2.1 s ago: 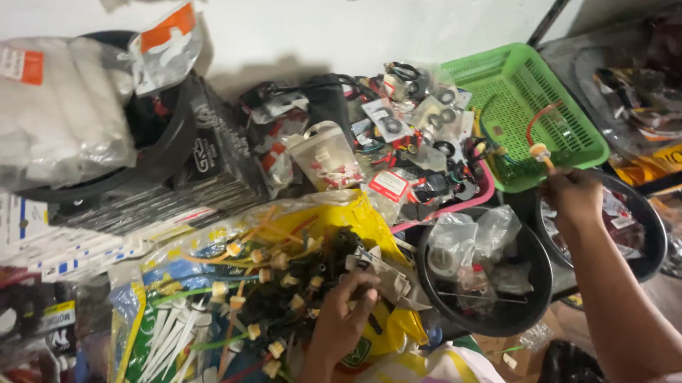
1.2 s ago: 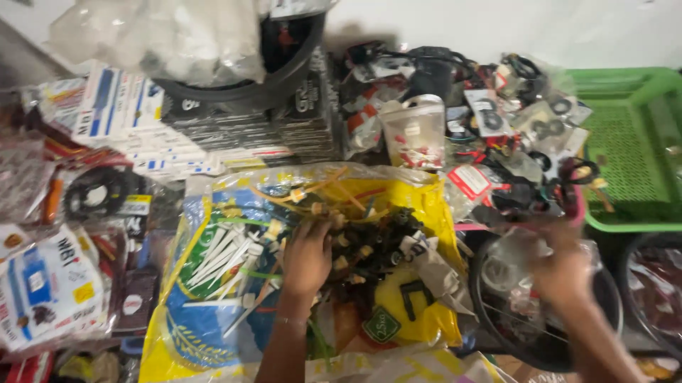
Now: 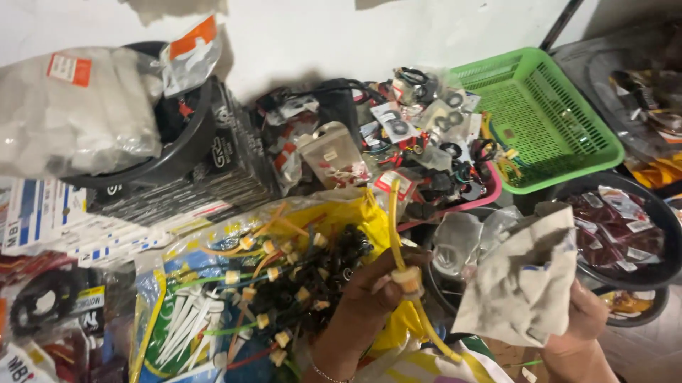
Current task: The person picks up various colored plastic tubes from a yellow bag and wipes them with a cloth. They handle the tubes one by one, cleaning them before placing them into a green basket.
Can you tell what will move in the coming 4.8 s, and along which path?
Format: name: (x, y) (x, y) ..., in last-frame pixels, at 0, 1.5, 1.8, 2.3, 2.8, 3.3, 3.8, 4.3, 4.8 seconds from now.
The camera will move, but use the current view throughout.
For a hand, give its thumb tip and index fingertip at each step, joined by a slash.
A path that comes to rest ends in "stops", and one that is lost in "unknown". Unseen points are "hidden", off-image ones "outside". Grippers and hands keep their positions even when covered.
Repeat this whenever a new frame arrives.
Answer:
yellow tube with inline filter: (407, 281) hidden (450, 263) (464, 281) (430, 270) (436, 285) (442, 301) (450, 290) (450, 289)
off-white cloth with blue print: (519, 279) (470, 283) (499, 286) (511, 280) (580, 246) (484, 268) (581, 251) (437, 252) (437, 254)
right hand: (560, 286)/(520, 253) (451, 298)/(447, 288) (466, 300)/(477, 288) (516, 288)/(502, 266) (612, 255)/(586, 221) (466, 278)/(468, 269) (573, 250)/(576, 231) (451, 288)/(444, 249) (482, 304)/(476, 289)

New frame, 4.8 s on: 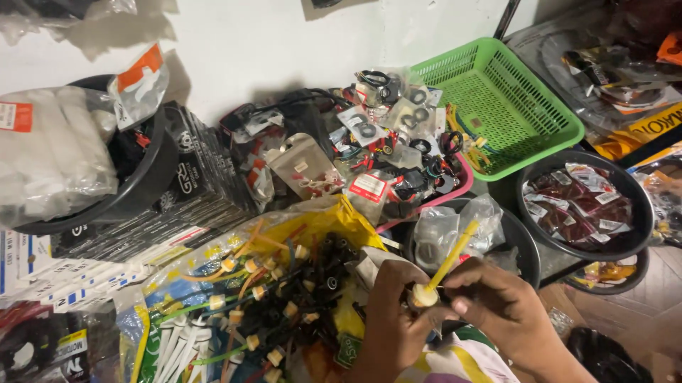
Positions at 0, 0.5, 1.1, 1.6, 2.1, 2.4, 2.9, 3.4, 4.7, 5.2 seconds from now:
yellow tube with inline filter: (424, 296) (444, 305) (452, 323) (444, 327) (444, 324) (440, 327) (441, 330) (445, 338) (459, 331) (456, 315)
left hand: (453, 314)/(423, 284) (456, 328)/(441, 292) (465, 365)/(445, 312) (458, 345)/(436, 318) (459, 333)/(443, 312) (461, 318)/(439, 313) (461, 342)/(436, 320) (463, 345)/(439, 331) (464, 363)/(451, 324) (460, 343)/(448, 295)
right hand: (458, 306)/(451, 292) (457, 300)/(447, 290) (469, 321)/(460, 310) (470, 326)/(453, 317) (458, 322)/(459, 317) (460, 325)/(460, 324) (464, 326)/(454, 323) (477, 339)/(463, 337) (474, 327)/(479, 330) (481, 322)/(476, 314)

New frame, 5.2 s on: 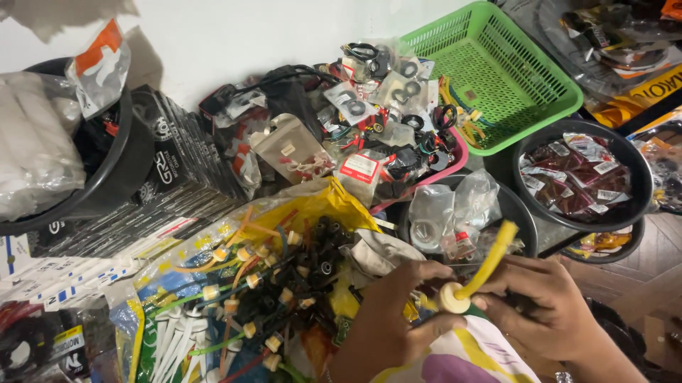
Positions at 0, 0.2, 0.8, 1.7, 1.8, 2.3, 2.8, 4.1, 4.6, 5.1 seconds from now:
yellow tube with inline filter: (454, 298) (452, 295) (460, 316) (447, 299) (427, 279) (393, 273) (410, 268) (431, 284) stops
left hand: (459, 326)/(446, 278) (457, 322)/(451, 283) (461, 339)/(463, 301) (448, 326)/(445, 288) (426, 301)/(422, 263) (388, 284)/(389, 258) (406, 284)/(408, 264) (418, 304)/(434, 279) (422, 315)/(435, 278) (424, 313)/(432, 282)
right hand: (480, 303)/(475, 296) (481, 305)/(475, 283) (489, 325)/(490, 314) (483, 299)/(475, 277) (472, 273)/(464, 245) (403, 282)/(395, 261) (433, 295)/(421, 294) (452, 311)/(427, 306) (451, 316)/(433, 312) (446, 310)/(446, 317)

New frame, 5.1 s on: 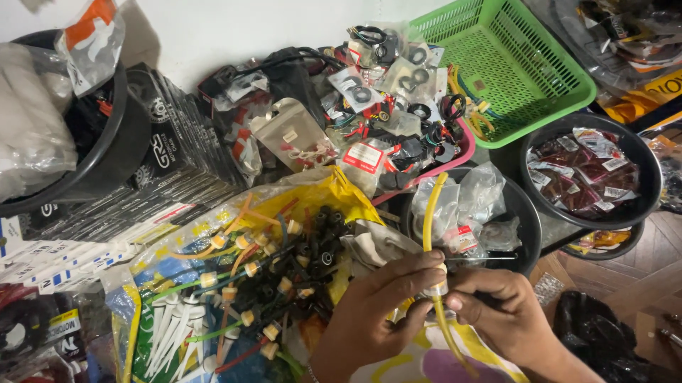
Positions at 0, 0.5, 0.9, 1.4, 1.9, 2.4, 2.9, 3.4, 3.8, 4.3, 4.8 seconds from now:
yellow tube with inline filter: (435, 281) (435, 281) (431, 285) (426, 283) (419, 280) (428, 283) (428, 278) (428, 279) (437, 280) (443, 288) (447, 292)
left hand: (429, 306)/(440, 276) (431, 300)/(436, 274) (430, 303)/(442, 281) (426, 302)/(436, 277) (417, 303)/(429, 271) (424, 307)/(435, 278) (425, 311)/(430, 284) (416, 304)/(421, 300) (431, 299)/(437, 265) (445, 309)/(439, 275) (447, 316)/(443, 285)
right hand: (450, 303)/(449, 310) (451, 304)/(448, 306) (448, 301)/(446, 304) (446, 295)/(441, 307) (440, 290)/(440, 302) (449, 294)/(447, 309) (444, 302)/(447, 312) (454, 298)/(453, 312) (463, 289)/(456, 278) (472, 297)/(465, 281) (471, 296)/(470, 297)

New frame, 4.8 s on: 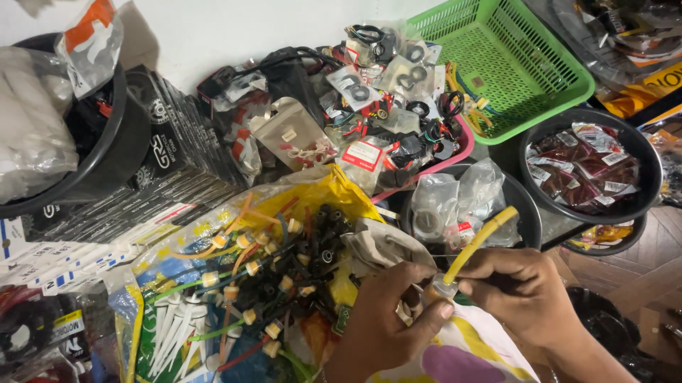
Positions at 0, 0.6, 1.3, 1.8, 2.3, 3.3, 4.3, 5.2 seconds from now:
yellow tube with inline filter: (442, 289) (377, 259) (359, 285) (417, 273) (422, 257) (409, 274) (416, 272) (438, 294)
off-white cloth with blue print: (388, 250) (388, 250) (416, 233) (400, 270) (406, 272) (433, 271) (427, 262) (449, 250)
left hand: (442, 313)/(438, 282) (381, 274)/(381, 247) (354, 259)/(370, 262) (409, 283)/(410, 285) (413, 285)/(415, 286) (402, 294)/(401, 304) (425, 296)/(420, 268) (440, 304)/(444, 298)
right hand: (466, 293)/(465, 294) (435, 251)/(431, 215) (456, 230)/(431, 228) (424, 280)/(405, 265) (424, 258)/(409, 249) (458, 264)/(435, 254) (452, 270)/(433, 261) (442, 268)/(438, 275)

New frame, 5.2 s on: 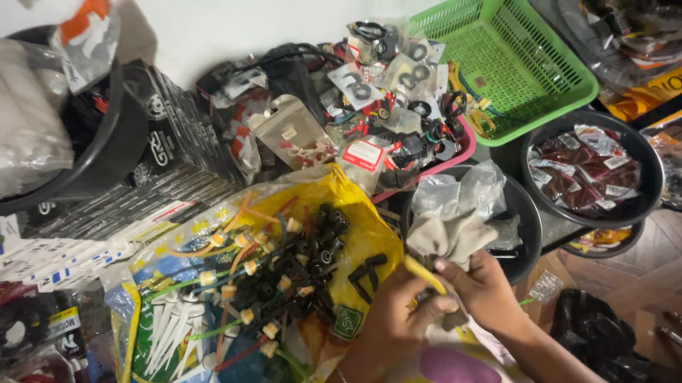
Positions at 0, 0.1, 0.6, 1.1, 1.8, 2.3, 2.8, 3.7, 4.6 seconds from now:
yellow tube with inline filter: (439, 292) (422, 292) (426, 279) (439, 277) (440, 289) (440, 280) (453, 301) (445, 296) (445, 286)
off-white cloth with blue print: (451, 247) (450, 252) (442, 266) (441, 258) (456, 267) (448, 258) (464, 260) (479, 276) (459, 290)
left hand: (441, 302)/(445, 296) (420, 286)/(426, 283) (441, 305)/(438, 295) (431, 300)/(437, 287) (443, 310)/(451, 304) (450, 310)/(443, 305) (449, 316)/(449, 326) (452, 311)/(448, 309) (466, 325)/(468, 320)
right hand: (444, 266)/(440, 273) (464, 258)/(452, 269) (442, 267)/(439, 283) (454, 288)/(434, 275) (467, 262)/(454, 258) (457, 271)/(449, 274) (476, 267)/(470, 278) (523, 306)/(513, 247) (470, 261)/(446, 273)

